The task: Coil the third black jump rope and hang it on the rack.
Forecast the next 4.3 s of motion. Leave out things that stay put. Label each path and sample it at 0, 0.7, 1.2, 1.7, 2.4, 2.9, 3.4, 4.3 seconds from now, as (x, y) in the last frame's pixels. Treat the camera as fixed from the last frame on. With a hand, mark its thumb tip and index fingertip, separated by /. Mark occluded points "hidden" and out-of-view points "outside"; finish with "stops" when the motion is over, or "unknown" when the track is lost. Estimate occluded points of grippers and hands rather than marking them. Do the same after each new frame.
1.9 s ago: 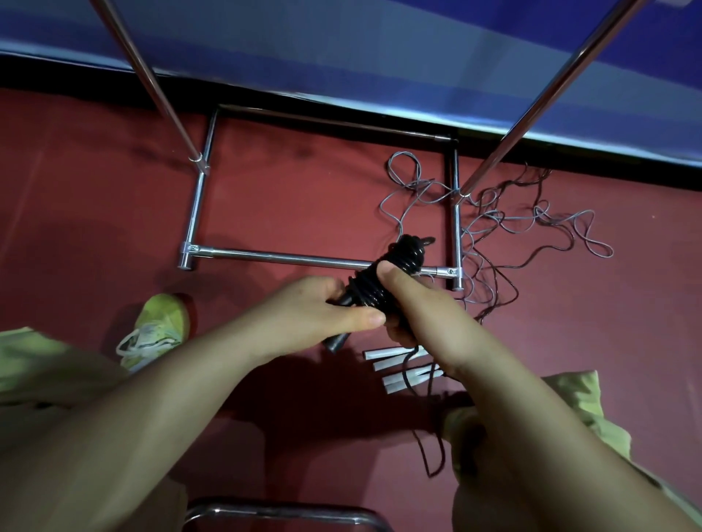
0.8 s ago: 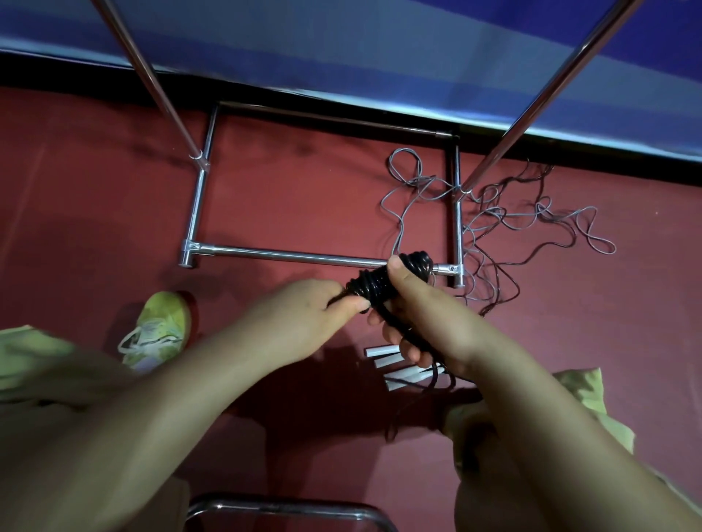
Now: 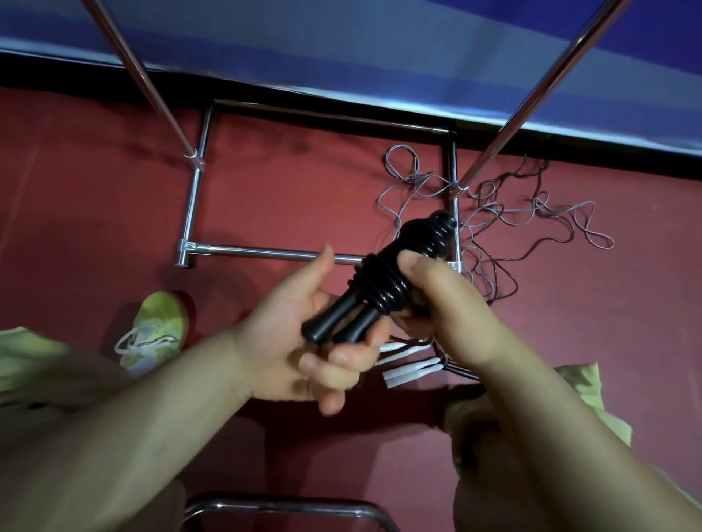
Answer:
black jump rope: (386, 277) (367, 270) (369, 278) (391, 269) (364, 272) (371, 285) (369, 287) (360, 279)
left hand: (347, 243)/(390, 341) (342, 257)/(349, 321) (366, 291)/(327, 296) (342, 251)/(408, 333) (340, 256)/(347, 317) (362, 304)/(331, 310) (340, 252)/(378, 343) (356, 285)/(349, 277)
right hand: (390, 265)/(407, 296) (375, 262)/(390, 319) (375, 253)/(373, 306) (406, 266)/(406, 287) (374, 263)/(395, 311) (372, 256)/(372, 300) (379, 258)/(371, 298) (369, 264)/(353, 302)

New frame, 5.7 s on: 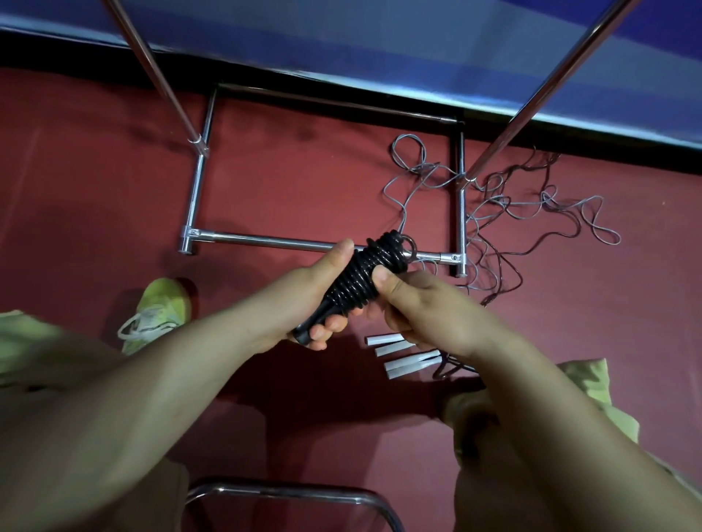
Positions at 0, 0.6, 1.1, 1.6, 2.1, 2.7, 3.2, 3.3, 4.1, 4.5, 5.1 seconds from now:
black jump rope: (358, 280) (362, 271) (374, 286) (366, 271) (374, 298) (359, 282) (333, 277) (336, 279) (342, 290) (347, 298) (362, 295)
left hand: (361, 234)/(362, 315) (370, 273)/(353, 268) (369, 244)/(407, 328) (382, 272)/(348, 303) (380, 284)/(362, 291) (377, 301)/(397, 259) (345, 276)/(353, 252) (351, 285)/(357, 251) (359, 247)/(380, 278) (373, 281)/(380, 265) (379, 313)/(401, 278)
right hand: (370, 263)/(376, 323) (380, 248)/(381, 298) (406, 251)/(398, 285) (393, 245)/(390, 302) (390, 249)/(399, 295) (393, 238)/(357, 271) (401, 276)/(395, 273) (401, 279)/(391, 272) (394, 262)/(393, 253) (388, 275)/(401, 279) (380, 304)/(394, 302)

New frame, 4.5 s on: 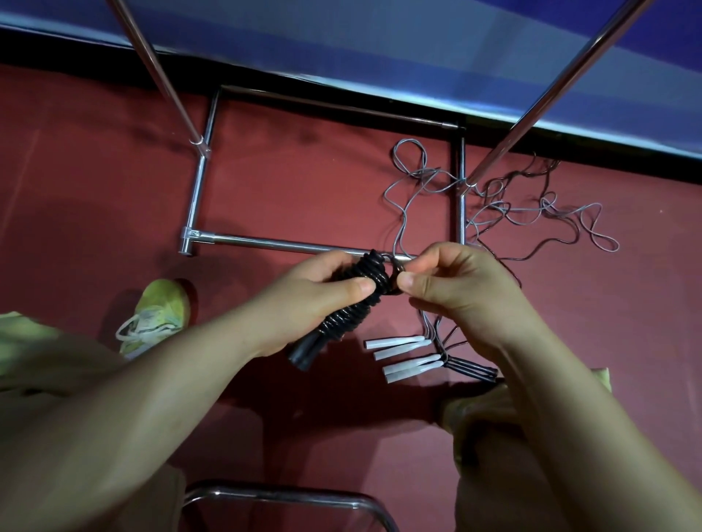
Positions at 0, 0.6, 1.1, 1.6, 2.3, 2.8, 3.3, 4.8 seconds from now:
black jump rope: (349, 304) (364, 301) (359, 283) (364, 284) (351, 319) (355, 316) (380, 189) hidden
left hand: (376, 288)/(383, 271) (381, 319)/(404, 285) (378, 294)/(384, 253) (377, 305)/(381, 260) (373, 299)/(378, 282) (369, 288)/(376, 296) (383, 108)/(407, 83) unknown
right hand: (391, 281)/(404, 285) (382, 310)/(397, 309) (382, 273)/(390, 280) (389, 258)/(404, 280) (389, 280)/(415, 287) (409, 255)/(418, 276) (579, 66)/(511, 71) unknown

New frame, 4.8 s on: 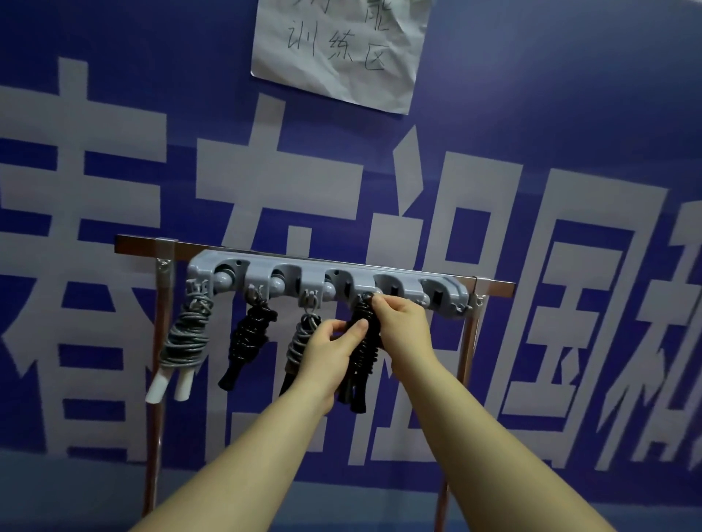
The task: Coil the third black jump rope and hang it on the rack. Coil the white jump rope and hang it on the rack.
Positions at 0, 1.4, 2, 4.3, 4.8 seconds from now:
left hand: (364, 319)/(359, 322) outside outside unknown
right hand: (373, 297)/(360, 315) outside outside outside outside

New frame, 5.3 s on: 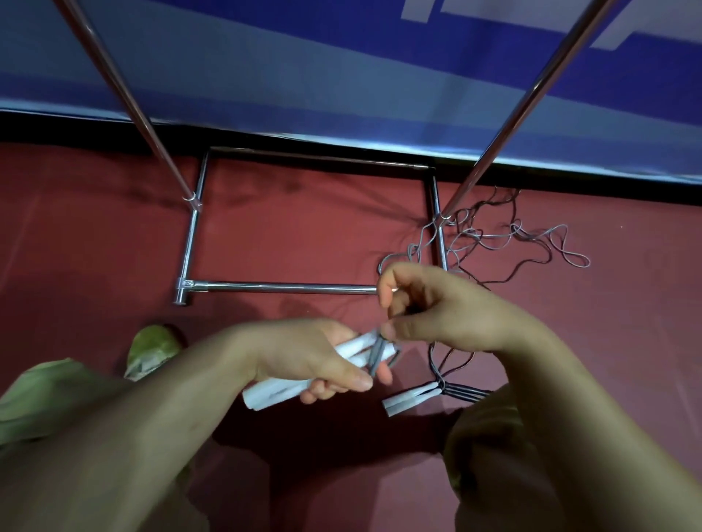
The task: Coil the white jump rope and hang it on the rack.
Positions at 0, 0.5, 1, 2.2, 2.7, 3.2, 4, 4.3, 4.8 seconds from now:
white-handled jump rope with gray cord: (329, 366) (334, 371) (326, 326) (320, 325) (305, 317) (368, 376) (365, 292) (361, 302) (367, 305)
left hand: (370, 388)/(389, 383) (377, 388)/(395, 397) (371, 303)/(386, 301) (375, 275)/(375, 285) (344, 287)/(342, 298) (413, 369)/(404, 373) (394, 306)/(386, 322) (381, 305)/(367, 319) (381, 331)/(352, 315)
right hand: (378, 336)/(381, 314) (373, 307)/(386, 314) (386, 263)/(366, 263) (360, 276)/(379, 306) (382, 317)/(399, 331) (383, 328)/(402, 315) (411, 247)/(408, 276) (405, 250)/(385, 296) (389, 273)/(396, 307)

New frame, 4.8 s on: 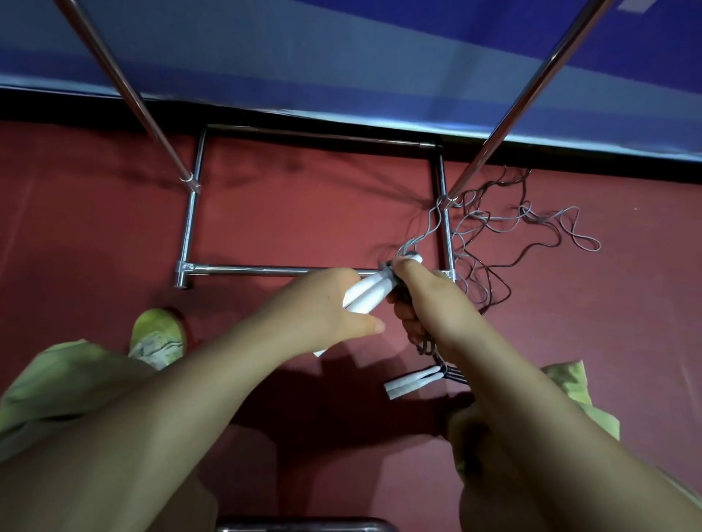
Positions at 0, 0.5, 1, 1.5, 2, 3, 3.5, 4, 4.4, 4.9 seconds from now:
white-handled jump rope with gray cord: (367, 293) (373, 293) (374, 292) (385, 298) (388, 295) (394, 300) (386, 287) (388, 268) (384, 284) (389, 295)
left hand: (383, 320)/(352, 303) (385, 268)/(395, 315) (387, 299)/(360, 311) (389, 266)/(408, 314) (395, 275)/(388, 327) (396, 282)/(399, 309) (381, 263)/(387, 324) (379, 267)/(361, 304) (391, 304)/(366, 296) (382, 265)/(400, 337)
right hand: (391, 260)/(398, 295) (402, 246)/(396, 288) (399, 253)/(393, 311) (413, 252)/(425, 287) (411, 249)/(414, 292) (410, 263)/(424, 300) (407, 249)/(406, 296) (403, 254)/(393, 304) (396, 256)/(414, 289) (417, 264)/(409, 280)

